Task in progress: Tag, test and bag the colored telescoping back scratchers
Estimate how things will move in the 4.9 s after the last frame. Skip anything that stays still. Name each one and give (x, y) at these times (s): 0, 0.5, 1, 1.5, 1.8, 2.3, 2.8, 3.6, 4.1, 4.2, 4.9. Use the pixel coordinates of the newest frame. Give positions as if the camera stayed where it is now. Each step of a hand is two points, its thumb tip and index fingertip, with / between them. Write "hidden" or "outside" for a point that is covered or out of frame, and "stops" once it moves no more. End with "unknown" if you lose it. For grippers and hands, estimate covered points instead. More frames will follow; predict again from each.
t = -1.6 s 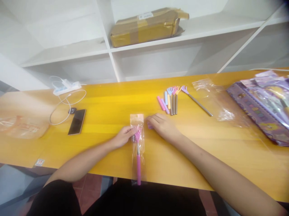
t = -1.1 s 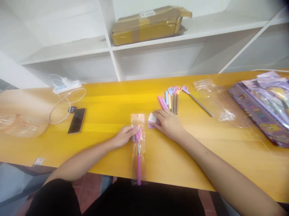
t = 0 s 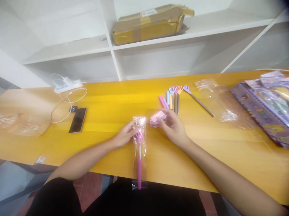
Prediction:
pink back scratcher in clear bag: (140, 153) (141, 158) stops
small pink label card: (158, 116) (143, 134) (145, 128) (146, 127) (151, 125) (152, 119) (151, 119) (148, 121) (146, 126) (146, 127) (145, 130)
left hand: (140, 128)/(142, 126) (140, 131)/(146, 129) (143, 139)/(148, 128) (143, 140)/(148, 131) (144, 137)/(148, 132) (144, 139)/(148, 122) (145, 142)/(144, 117) (132, 129)/(145, 118) (133, 128)/(145, 117) (134, 128)/(145, 117) (144, 136)/(147, 124)
right hand: (159, 119)/(159, 112) (150, 139)/(146, 140) (151, 134)/(151, 135) (153, 131)/(151, 131) (152, 125)/(154, 126) (152, 119)/(157, 120) (155, 120)/(158, 120) (152, 121)/(153, 121) (153, 125)/(147, 122) (153, 127)/(146, 123) (151, 130)/(147, 129)

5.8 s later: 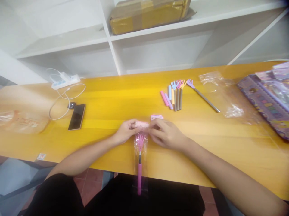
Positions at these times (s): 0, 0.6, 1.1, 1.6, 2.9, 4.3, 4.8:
right hand: (151, 132)/(144, 130) (153, 131)/(147, 131) (154, 131)/(148, 132) (154, 132)/(148, 132) (155, 131)/(151, 132) stops

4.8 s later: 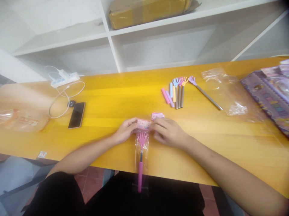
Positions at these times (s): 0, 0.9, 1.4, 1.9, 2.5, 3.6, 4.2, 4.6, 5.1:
pink back scratcher in clear bag: (141, 155) (139, 155) (230, 104) hidden hidden hidden hidden hidden hidden
small pink label card: (143, 125) (139, 123) (275, 62) hidden hidden hidden hidden hidden hidden
pink claw telescoping back scratcher: (179, 94) (179, 94) (179, 94) (179, 94) (179, 94) (189, 77) (146, 106) (159, 111) (179, 113)
pink handle grip: (165, 96) (165, 96) (165, 96) (165, 96) (165, 96) (165, 96) (132, 100) (134, 125) (145, 129)
left hand: (140, 124)/(145, 124) (140, 127)/(139, 123) (137, 121)/(141, 121) (138, 123)/(142, 124) (138, 125)/(143, 127) (139, 126)/(143, 128) (133, 120)/(139, 119) (136, 121)/(138, 127) (143, 129)/(147, 126)
right hand: (156, 129)/(151, 131) (136, 167)/(140, 166) (218, 121)/(212, 117) unknown

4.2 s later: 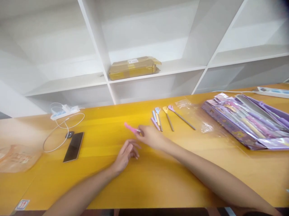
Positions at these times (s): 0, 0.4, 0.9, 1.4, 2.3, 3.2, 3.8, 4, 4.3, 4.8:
pink claw telescoping back scratcher: (141, 132) (151, 135) (165, 136) (160, 140) (162, 142) (161, 140) (160, 143) (160, 143) (164, 137) (161, 136)
pink handle grip: (131, 128) (134, 147) (143, 149) (144, 149) (144, 150) (144, 151) (143, 152) (143, 152) (143, 148) (141, 144)
left hand: (132, 145)/(136, 144) (135, 146)/(137, 152) (141, 153)/(145, 150) (143, 155)/(145, 155) (144, 156)/(144, 154) (144, 156)/(144, 155) (144, 158)/(143, 157) (144, 159)/(143, 158) (142, 154)/(143, 150) (137, 148)/(139, 146)
right hand: (136, 133)/(141, 136) (147, 140)/(148, 149) (168, 125)/(163, 134) (162, 131)/(158, 140) (163, 135)/(159, 143) (160, 134)/(156, 143) (155, 141)/(150, 151) (153, 142)/(151, 153) (172, 124)/(175, 130) (173, 129)/(169, 131)

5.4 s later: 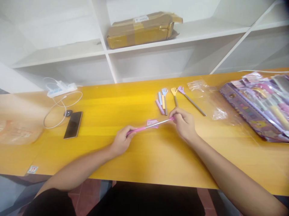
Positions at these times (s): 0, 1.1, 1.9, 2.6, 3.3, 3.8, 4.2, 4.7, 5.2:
pink claw telescoping back scratcher: (161, 123) (157, 128) (156, 128) (156, 129) (156, 129) (145, 134) (164, 109) (165, 114) (165, 113)
pink handle grip: (137, 130) (138, 134) (138, 133) (138, 134) (139, 134) (137, 136) (97, 116) (99, 119) (100, 115)
left hand: (136, 131)/(136, 132) (139, 135)/(140, 133) (139, 135)/(140, 132) (139, 135)/(140, 133) (139, 136)/(141, 133) (138, 137)/(135, 136) (100, 116)/(101, 116) (102, 120)/(101, 117) (102, 116)/(102, 115)
right hand: (174, 116)/(170, 119) (166, 123)/(160, 127) (166, 122)/(161, 127) (166, 123)/(161, 127) (163, 124)/(159, 127) (150, 135)/(149, 134) unknown

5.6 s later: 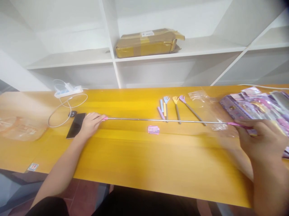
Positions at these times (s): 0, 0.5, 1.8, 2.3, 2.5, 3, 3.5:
pink claw telescoping back scratcher: (167, 121) (166, 121) (155, 122) (145, 132) stops
pink handle grip: (104, 119) (103, 119) (127, 125) (135, 132) (136, 134) stops
left hand: (104, 119)/(106, 118) (103, 120)/(106, 118) (128, 128)/(131, 125) (135, 135)/(136, 133) (136, 136)/(138, 134) stops
right hand: (227, 123)/(238, 125) (228, 124)/(235, 125) (182, 121)/(179, 123) (156, 132)/(155, 132) (158, 132)/(157, 133) (159, 132)/(154, 132) (158, 133)/(153, 131)

